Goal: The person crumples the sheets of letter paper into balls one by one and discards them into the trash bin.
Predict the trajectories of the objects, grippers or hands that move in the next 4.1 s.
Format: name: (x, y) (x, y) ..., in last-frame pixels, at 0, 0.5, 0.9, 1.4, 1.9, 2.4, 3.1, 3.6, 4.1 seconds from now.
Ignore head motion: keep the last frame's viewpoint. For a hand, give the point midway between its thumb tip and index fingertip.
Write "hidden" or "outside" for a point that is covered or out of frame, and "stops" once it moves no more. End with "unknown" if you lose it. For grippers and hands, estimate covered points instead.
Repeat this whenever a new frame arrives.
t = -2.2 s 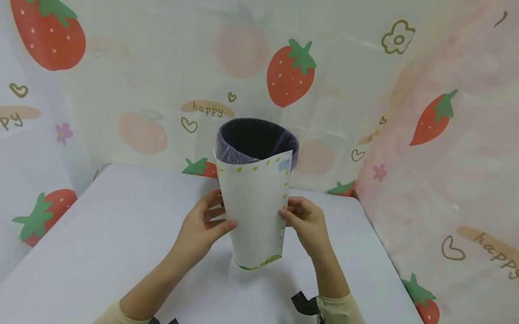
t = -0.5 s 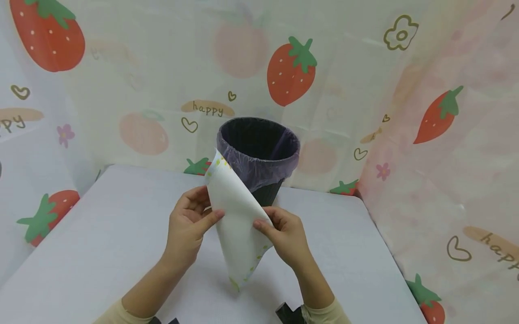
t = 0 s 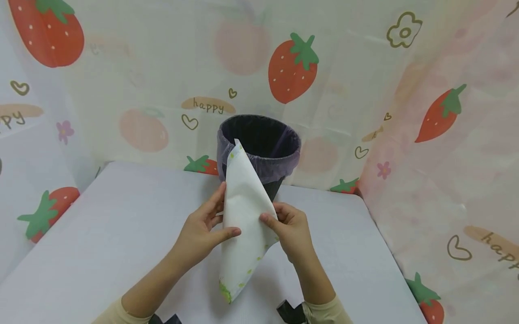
white letter paper with colorful border: (247, 221) (240, 227) (236, 239) (237, 244) (242, 253) (241, 254) (238, 253) (243, 258) (235, 257)
left hand: (232, 205) (236, 211) (236, 219) (241, 229) (240, 224) (241, 217) (240, 216) (246, 228) (243, 231)
right hand: (256, 209) (248, 219) (246, 223) (245, 221) (248, 222) (251, 221) (248, 224) (251, 220) (245, 221)

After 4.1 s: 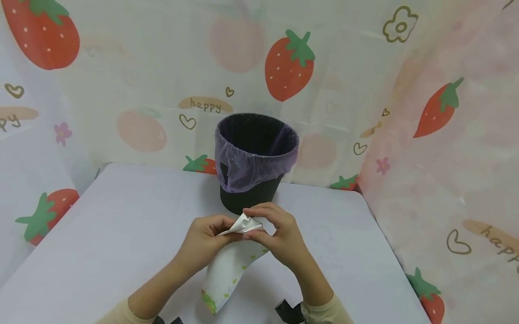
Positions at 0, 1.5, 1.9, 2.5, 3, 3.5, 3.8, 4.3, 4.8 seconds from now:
white letter paper with colorful border: (234, 256) (242, 249) (232, 236) (235, 233) (244, 231) (238, 239) (233, 238) (243, 234) (238, 232)
left hand: (242, 230) (243, 230) (227, 216) (231, 213) (242, 226) (239, 222) (236, 218) (246, 225) (239, 217)
right hand: (244, 219) (246, 223) (235, 228) (233, 224) (240, 220) (238, 222) (240, 230) (243, 223) (239, 219)

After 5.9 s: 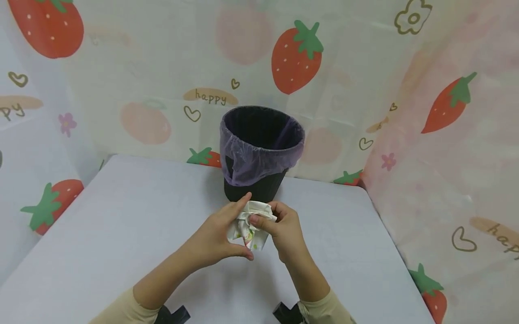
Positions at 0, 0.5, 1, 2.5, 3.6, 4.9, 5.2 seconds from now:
white letter paper with colorful border: (251, 225) (247, 218) (243, 219) (250, 216) (233, 224) (234, 229) (240, 232)
left hand: (251, 221) (249, 212) (241, 208) (246, 217) (231, 207) (238, 215) (239, 216)
right hand: (252, 212) (253, 203) (238, 223) (256, 204) (232, 225) (236, 230) (237, 230)

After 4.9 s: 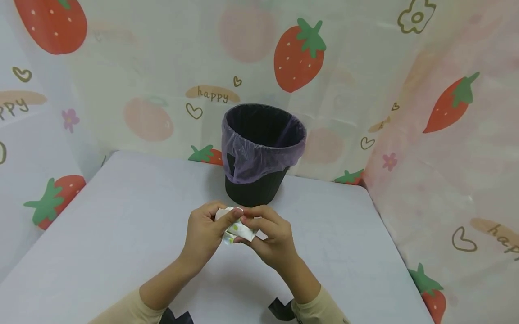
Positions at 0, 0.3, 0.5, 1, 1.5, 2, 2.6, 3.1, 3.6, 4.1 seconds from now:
white letter paper with colorful border: (235, 226) (241, 229) (241, 228) (238, 228) (239, 225) (256, 204) (243, 211) (234, 210) stops
left hand: (240, 212) (241, 213) (241, 217) (238, 217) (231, 208) (249, 207) (249, 211) (242, 206) stops
right hand: (237, 227) (238, 227) (237, 221) (238, 228) (237, 222) (259, 203) (249, 212) (240, 222) (240, 212) (246, 215)

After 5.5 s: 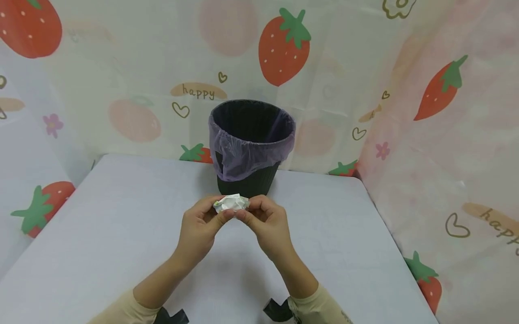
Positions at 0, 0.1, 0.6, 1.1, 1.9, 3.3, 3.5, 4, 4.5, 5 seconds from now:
white letter paper with colorful border: (232, 203) (231, 203) (233, 208) (236, 212) (238, 218) (251, 208) (253, 207) (255, 205) (257, 203) (259, 201)
left hand: (233, 204) (232, 203) (235, 206) (236, 210) (238, 216) (226, 192) (218, 178) (217, 148) (219, 130) (221, 124)
right hand: (236, 209) (235, 208) (242, 204) (241, 199) (239, 203) (251, 200) (253, 198) (255, 197) (257, 195) (259, 194)

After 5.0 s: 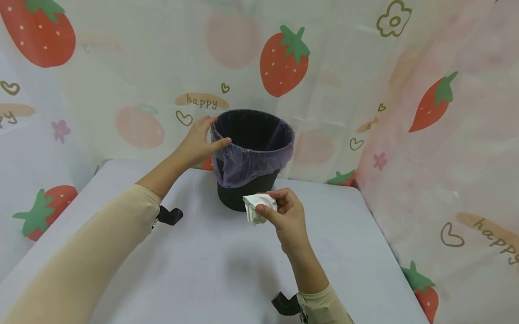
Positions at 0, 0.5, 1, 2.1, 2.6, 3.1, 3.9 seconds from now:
white letter paper with colorful border: (259, 206) (269, 199) (282, 182) (288, 116) (281, 103) (273, 103) hidden
right hand: (258, 199) (269, 193) (281, 176) (284, 117) (275, 106) (269, 105) (268, 111)

